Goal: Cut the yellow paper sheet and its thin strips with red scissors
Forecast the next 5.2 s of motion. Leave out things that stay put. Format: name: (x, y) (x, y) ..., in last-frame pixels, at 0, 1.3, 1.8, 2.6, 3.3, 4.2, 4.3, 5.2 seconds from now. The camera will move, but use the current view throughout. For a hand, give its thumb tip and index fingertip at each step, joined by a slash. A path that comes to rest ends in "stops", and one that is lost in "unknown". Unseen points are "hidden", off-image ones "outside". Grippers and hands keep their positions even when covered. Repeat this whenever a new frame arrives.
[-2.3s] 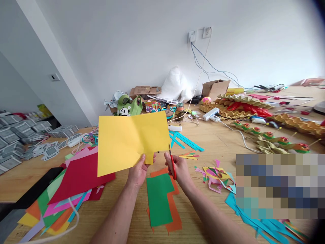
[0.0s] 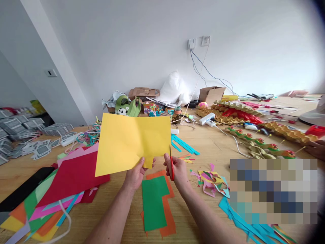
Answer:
red scissors: (172, 163) (172, 162) (173, 162) (174, 162) (174, 162) (176, 160) stops
left hand: (145, 157)/(147, 152) (147, 158)/(149, 153) (148, 158)/(149, 152) (147, 158)/(151, 155) (148, 158)/(151, 154) (149, 159)/(153, 156) (149, 159)/(153, 157) (150, 160)/(151, 154)
right hand: (164, 154)/(166, 166) (163, 155)/(169, 165) (166, 153)/(167, 163) (166, 153)/(168, 164) (166, 153)/(168, 164) (168, 152)/(170, 163) (167, 152)/(170, 163) (170, 151)/(173, 162)

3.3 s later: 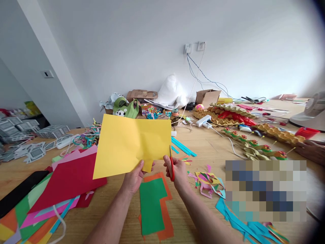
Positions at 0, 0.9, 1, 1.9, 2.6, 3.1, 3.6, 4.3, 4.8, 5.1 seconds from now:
red scissors: (171, 163) (173, 162) (173, 162) (175, 161) stops
right hand: (163, 155)/(166, 166) (166, 153)/(167, 165) (165, 153)/(167, 165) (167, 153)/(170, 164) (168, 152)/(171, 164) (169, 152)/(172, 163) (169, 151)/(172, 163) (169, 151)/(169, 162) stops

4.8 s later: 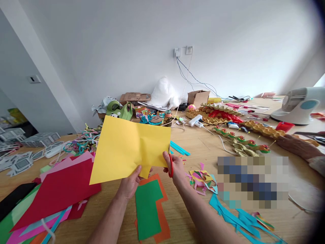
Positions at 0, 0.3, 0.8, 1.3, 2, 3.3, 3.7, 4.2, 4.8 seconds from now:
yellow paper sheet: (131, 149) (130, 149) (126, 149) (118, 147) (126, 148) (129, 148) (132, 149) stops
left hand: (143, 165)/(144, 159) (142, 165)/(143, 158) (140, 164)/(140, 156) (134, 161)/(132, 154) (138, 163)/(140, 159) (141, 165)/(142, 160) (144, 166)/(145, 162) stops

